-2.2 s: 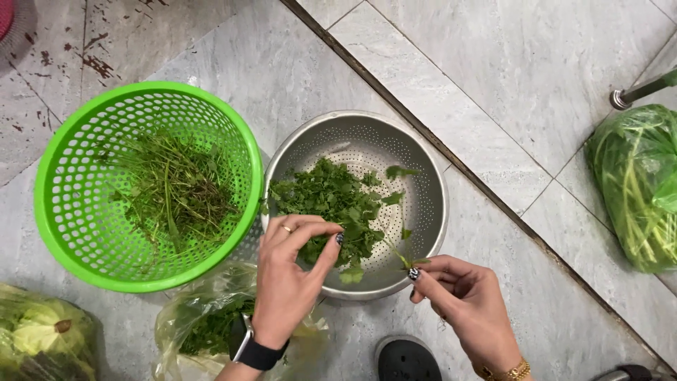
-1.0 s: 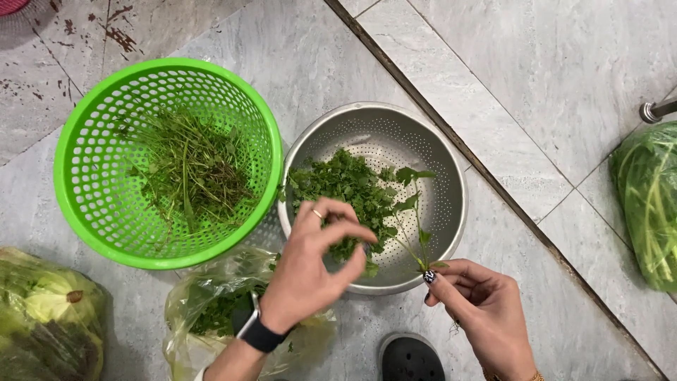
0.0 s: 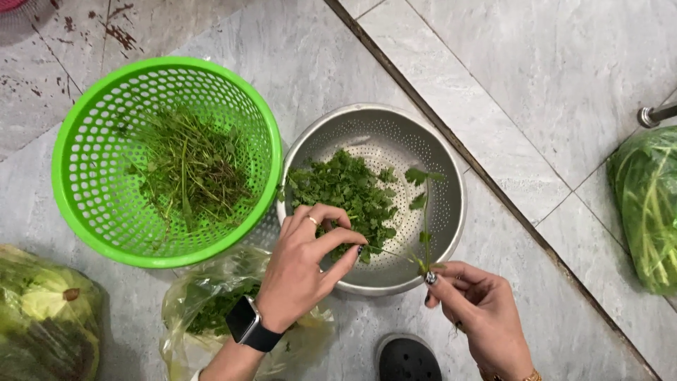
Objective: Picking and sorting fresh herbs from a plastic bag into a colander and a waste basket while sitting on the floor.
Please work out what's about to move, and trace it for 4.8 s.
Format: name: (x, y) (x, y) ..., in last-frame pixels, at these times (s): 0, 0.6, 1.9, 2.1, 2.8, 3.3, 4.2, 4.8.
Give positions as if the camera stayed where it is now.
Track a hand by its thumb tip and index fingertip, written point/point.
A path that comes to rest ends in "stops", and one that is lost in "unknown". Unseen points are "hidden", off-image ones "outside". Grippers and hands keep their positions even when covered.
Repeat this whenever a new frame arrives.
thin cilantro sprig: (423, 254) (398, 261) (402, 265) (401, 268) (396, 268) (391, 276) (403, 267) (245, 156)
left hand: (353, 253)/(359, 247) (368, 268)/(370, 257) (359, 246)/(358, 229) (358, 243)/(367, 235) (347, 246)/(360, 243) (372, 239)/(392, 236) (345, 205)/(352, 196) (283, 357)/(299, 339)
right hand: (433, 282)/(425, 273) (406, 288)/(397, 274) (406, 291)/(400, 285) (406, 294)/(401, 289) (405, 294)/(398, 293) (400, 305)/(396, 299) (410, 293)/(407, 289) (276, 185)/(269, 164)

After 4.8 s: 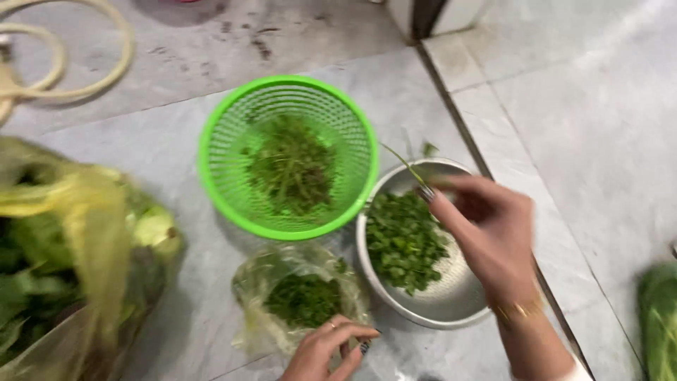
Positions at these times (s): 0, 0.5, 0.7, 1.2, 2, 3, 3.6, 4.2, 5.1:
small cilantro sprig: hidden hidden hidden hidden hidden (384, 337) (435, 317) (441, 241) hidden
left hand: (359, 350)/(374, 340) (346, 369)/(357, 355) (327, 373)/(340, 358) outside outside (364, 340)/(371, 327) (415, 312)/(417, 303) (358, 274)/(365, 244) outside
right hand: (432, 202)/(429, 186) (355, 144)/(354, 142) (328, 169)/(301, 143) (347, 343)/(344, 342) (311, 351)/(320, 351) (404, 343)/(399, 354) (451, 335)/(445, 343) (451, 244)/(442, 253) (344, 301)/(339, 296)

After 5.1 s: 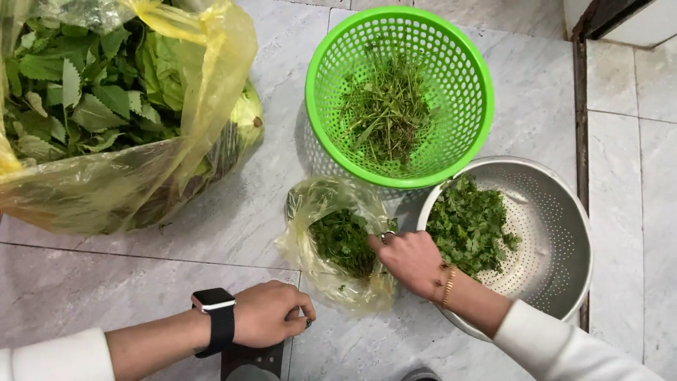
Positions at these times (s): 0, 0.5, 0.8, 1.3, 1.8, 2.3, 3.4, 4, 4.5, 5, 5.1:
cilantro sprig with long root: hidden hidden (362, 247) (362, 255) (368, 262) (373, 270) (393, 283) (519, 295) (580, 345) (565, 333) (565, 333)
left hand: (299, 324)/(305, 323) (300, 318)/(307, 319) (344, 309)/(351, 301) (365, 279)/(366, 280) (375, 289)/(381, 280) (376, 295)/(364, 304) (338, 298)/(343, 274) (426, 285)/(417, 272) (558, 289)/(570, 295) (533, 283)/(539, 279) (531, 268)/(535, 265)
right hand: (388, 248)/(385, 241) (391, 243)/(393, 244) (392, 263)/(384, 253) (382, 270)/(370, 254) (389, 300)/(381, 296) (391, 302)/(384, 294) (415, 313)/(407, 310) (515, 339)/(512, 333) (543, 380)/(546, 375) (555, 362)/(550, 358) (557, 361)/(552, 357)

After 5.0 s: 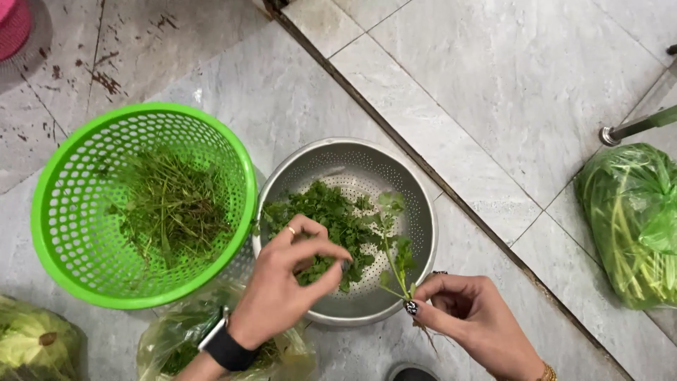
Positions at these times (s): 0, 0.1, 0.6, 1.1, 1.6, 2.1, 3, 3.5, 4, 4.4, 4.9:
cilantro sprig with long root: (402, 278) (402, 278) (394, 273) (391, 272) (400, 272) (388, 286) (404, 274) (397, 276) (397, 277) (395, 279) (392, 273)
left hand: (339, 273)/(342, 264) (332, 259)/(335, 252) (345, 256)/(351, 248) (346, 255)/(348, 250) (342, 256)/(346, 247) (349, 254)/(357, 249) (334, 250)/(335, 230) (365, 280)/(368, 259) (368, 282)/(373, 271) (371, 291)/(377, 279) (371, 286)/(374, 280)
right hand: (410, 311)/(408, 310) (412, 309)/(408, 307) (415, 307)/(406, 304) (414, 303)/(405, 304) (417, 301)/(411, 306) (413, 317)/(406, 316) (417, 294)/(404, 299) (414, 295)/(400, 304) (414, 296)/(398, 300) (407, 299)/(397, 306) (407, 288)/(393, 293)

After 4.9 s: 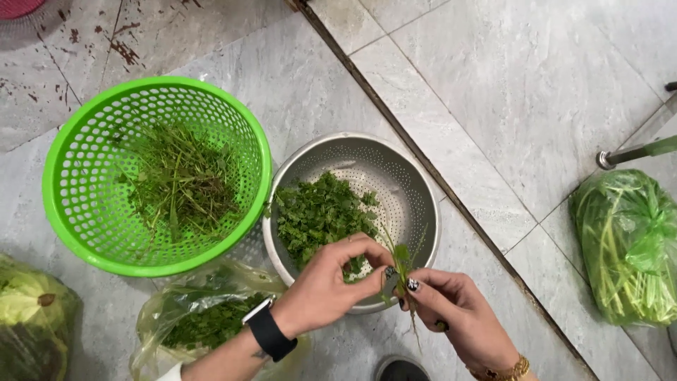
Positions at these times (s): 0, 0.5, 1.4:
cilantro sprig with long root: (403, 269) (412, 267) (418, 261)
left hand: (383, 279)/(387, 273) (359, 254)/(368, 231) (368, 283)/(374, 278)
right hand: (414, 286)/(399, 289) (423, 284)/(406, 287) (429, 279)/(414, 286)

